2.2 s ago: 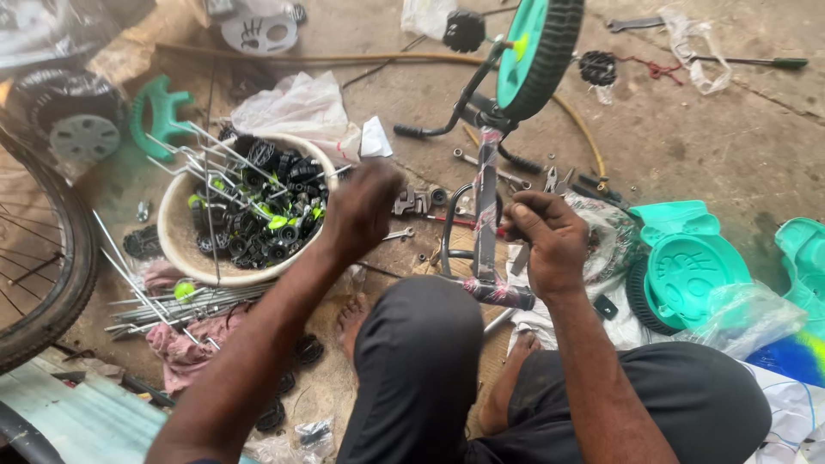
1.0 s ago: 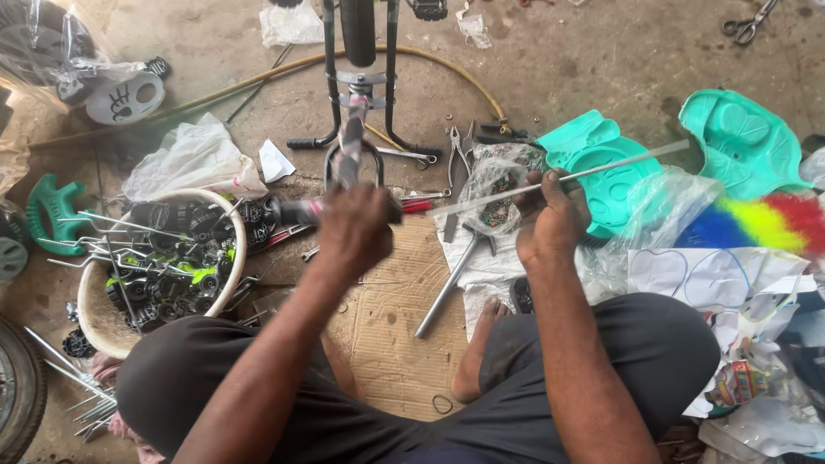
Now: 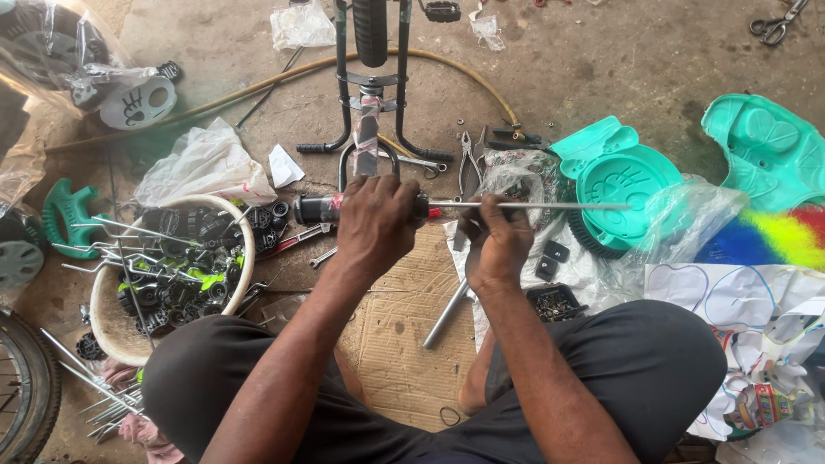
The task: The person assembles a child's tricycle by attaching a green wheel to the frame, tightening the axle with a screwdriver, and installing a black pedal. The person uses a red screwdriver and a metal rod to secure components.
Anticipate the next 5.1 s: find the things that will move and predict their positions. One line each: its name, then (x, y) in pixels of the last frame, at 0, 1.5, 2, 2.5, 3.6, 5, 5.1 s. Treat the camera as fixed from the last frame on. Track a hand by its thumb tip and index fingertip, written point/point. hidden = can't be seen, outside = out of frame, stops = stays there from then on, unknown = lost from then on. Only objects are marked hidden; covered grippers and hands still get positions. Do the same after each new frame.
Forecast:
child's tricycle frame with green front wheel: (369, 126) (419, 128) (457, 143) (485, 147) (461, 138) (352, 172) (344, 161)
long steel axle rod: (522, 205) (585, 156) hidden hidden hidden (458, 269) (451, 257)
left hand: (410, 203)/(409, 191) (509, 216)/(482, 201) (593, 193)/(559, 184) (622, 194)/(583, 183) (525, 177)/(522, 172) (303, 279)/(325, 270) (297, 271)/(320, 261)
right hand: (495, 195)/(493, 197) (583, 155)/(564, 157) (665, 148)/(643, 152) (683, 169)/(671, 167) (645, 149)/(616, 159) (425, 254)/(415, 263) (420, 248)/(406, 261)

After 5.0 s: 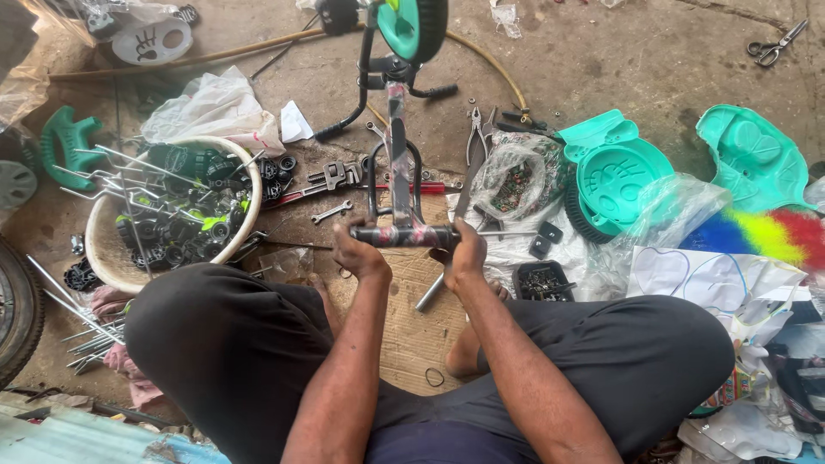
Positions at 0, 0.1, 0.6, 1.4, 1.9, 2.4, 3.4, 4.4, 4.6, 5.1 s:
child's tricycle frame with green front wheel: (397, 122) (390, 110) (386, 90) (402, 86) (422, 84) (413, 88) (410, 92) (417, 88) stops
long steel axle rod: (487, 233) (482, 221) (407, 193) (397, 190) (403, 191) (401, 191) (397, 195) (400, 193) (398, 192) (407, 191)
left hand: (334, 222)/(355, 216) (328, 214)/(351, 208) (306, 179)/(334, 175) (457, 193)/(447, 177) (464, 195)/(464, 194) (472, 201)/(468, 193) (469, 200)/(465, 198) (462, 195)/(473, 194) (472, 206)/(473, 194) (483, 198)/(473, 200)
right hand: (458, 215)/(445, 223) (453, 207)/(436, 220) (445, 194)/(447, 203) (536, 174)/(531, 178) (536, 206)/(537, 197) (530, 210)/(533, 202) (514, 200)/(510, 196) (536, 197)/(540, 193) (536, 189)/(541, 186) (537, 184)/(542, 188)

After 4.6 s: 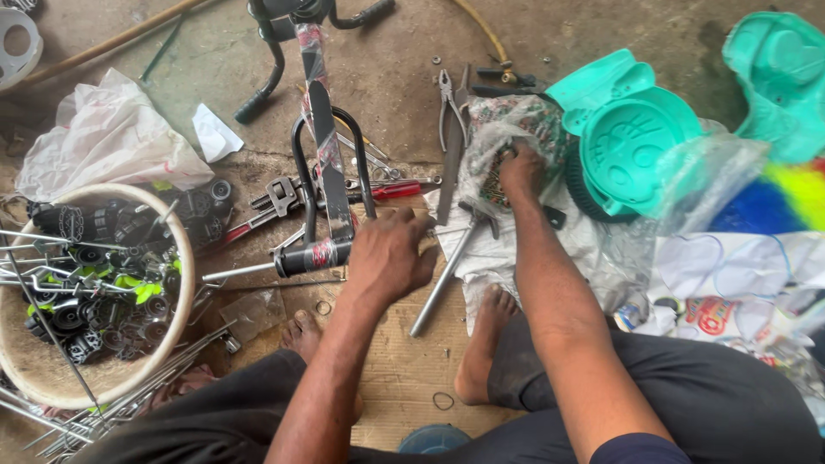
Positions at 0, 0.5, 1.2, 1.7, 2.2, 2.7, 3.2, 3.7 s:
child's tricycle frame with green front wheel: (318, 103) (324, 103) (311, 117) (319, 123) (320, 120) (323, 125) (323, 122) (325, 113)
left hand: (428, 249)/(427, 229) (439, 237)/(429, 240) (433, 233)/(432, 232) (439, 244)/(438, 227) (448, 242)/(438, 231) (456, 240)/(455, 231) (451, 237)/(443, 243) (451, 241)/(443, 241)
right hand: (509, 153)/(514, 147) (509, 148)/(516, 149) (480, 214)/(483, 207) (465, 214)/(454, 219) (457, 225)/(452, 225) (461, 225)/(458, 228) (547, 199)/(552, 192) (484, 213)/(491, 204)

